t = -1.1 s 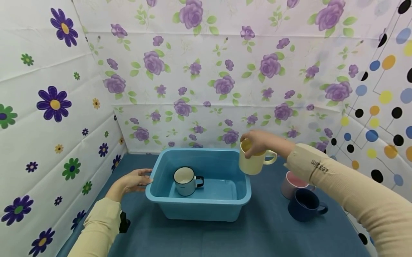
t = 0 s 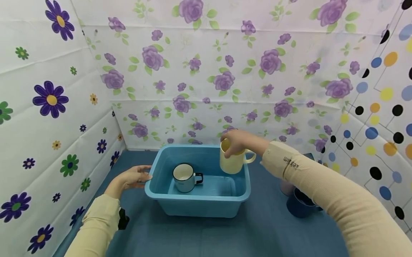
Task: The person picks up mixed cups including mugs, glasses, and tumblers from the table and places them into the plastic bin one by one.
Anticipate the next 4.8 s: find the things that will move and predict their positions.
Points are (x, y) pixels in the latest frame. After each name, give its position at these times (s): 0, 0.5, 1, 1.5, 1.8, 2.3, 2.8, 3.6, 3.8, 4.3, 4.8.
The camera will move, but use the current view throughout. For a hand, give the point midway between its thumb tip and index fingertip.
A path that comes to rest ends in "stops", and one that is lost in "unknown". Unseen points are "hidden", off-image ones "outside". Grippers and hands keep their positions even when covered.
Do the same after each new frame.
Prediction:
pale yellow mug: (232, 157) (223, 161) (219, 161) (219, 160) (218, 162) (215, 166) (215, 170) (212, 177) stops
right hand: (220, 148) (212, 151) (208, 152) (208, 151) (207, 153) (205, 158) (205, 163) (203, 169) (203, 171) stops

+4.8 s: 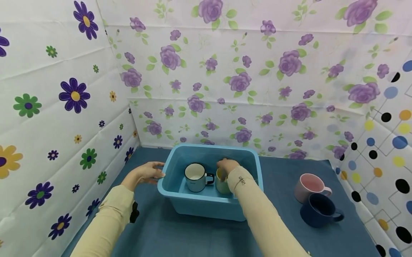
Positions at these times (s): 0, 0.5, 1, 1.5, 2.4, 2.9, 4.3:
right hand: (216, 174) (218, 171) (218, 170) (220, 169) (225, 167) (230, 171) (263, 187)

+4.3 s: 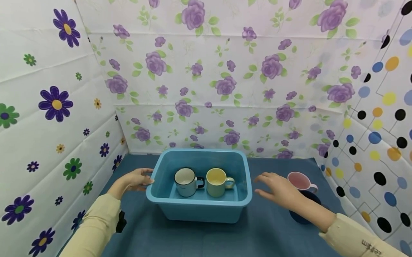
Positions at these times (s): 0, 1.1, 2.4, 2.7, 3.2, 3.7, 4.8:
right hand: (250, 187) (284, 194) (296, 199) (295, 199) (295, 200) (294, 202) (297, 203)

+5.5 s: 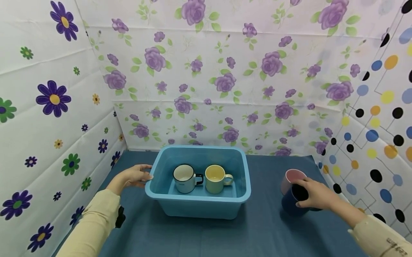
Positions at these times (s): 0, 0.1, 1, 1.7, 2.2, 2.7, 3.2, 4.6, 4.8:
navy blue mug: (296, 200) (295, 198) (288, 179) (281, 169) (277, 164) (272, 163) (269, 160) (239, 159) (234, 160)
right hand: (288, 192) (288, 190) (280, 170) (272, 159) (268, 155) (263, 155) (260, 152) (229, 150) (224, 151)

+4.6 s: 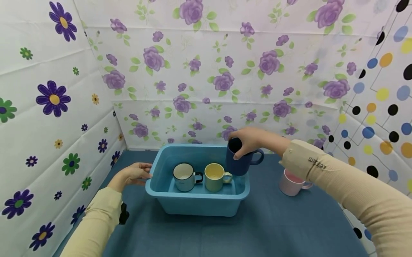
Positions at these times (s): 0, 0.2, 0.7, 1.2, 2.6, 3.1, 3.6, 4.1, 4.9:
navy blue mug: (238, 157) (232, 158) (219, 160) (205, 164) (178, 181) (176, 185) (176, 188) stops
right hand: (228, 148) (222, 149) (208, 151) (194, 156) (166, 176) (166, 182) (168, 186) stops

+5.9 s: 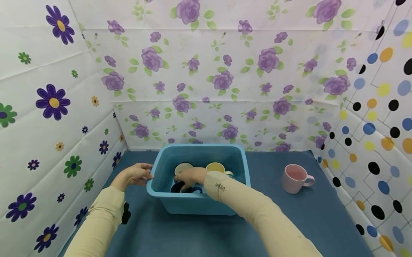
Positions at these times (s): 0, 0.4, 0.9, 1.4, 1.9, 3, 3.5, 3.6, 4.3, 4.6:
right hand: (176, 186) (180, 185) (188, 181) (194, 176) (205, 170) (263, 158) (278, 160) (280, 161) (287, 166) (287, 168)

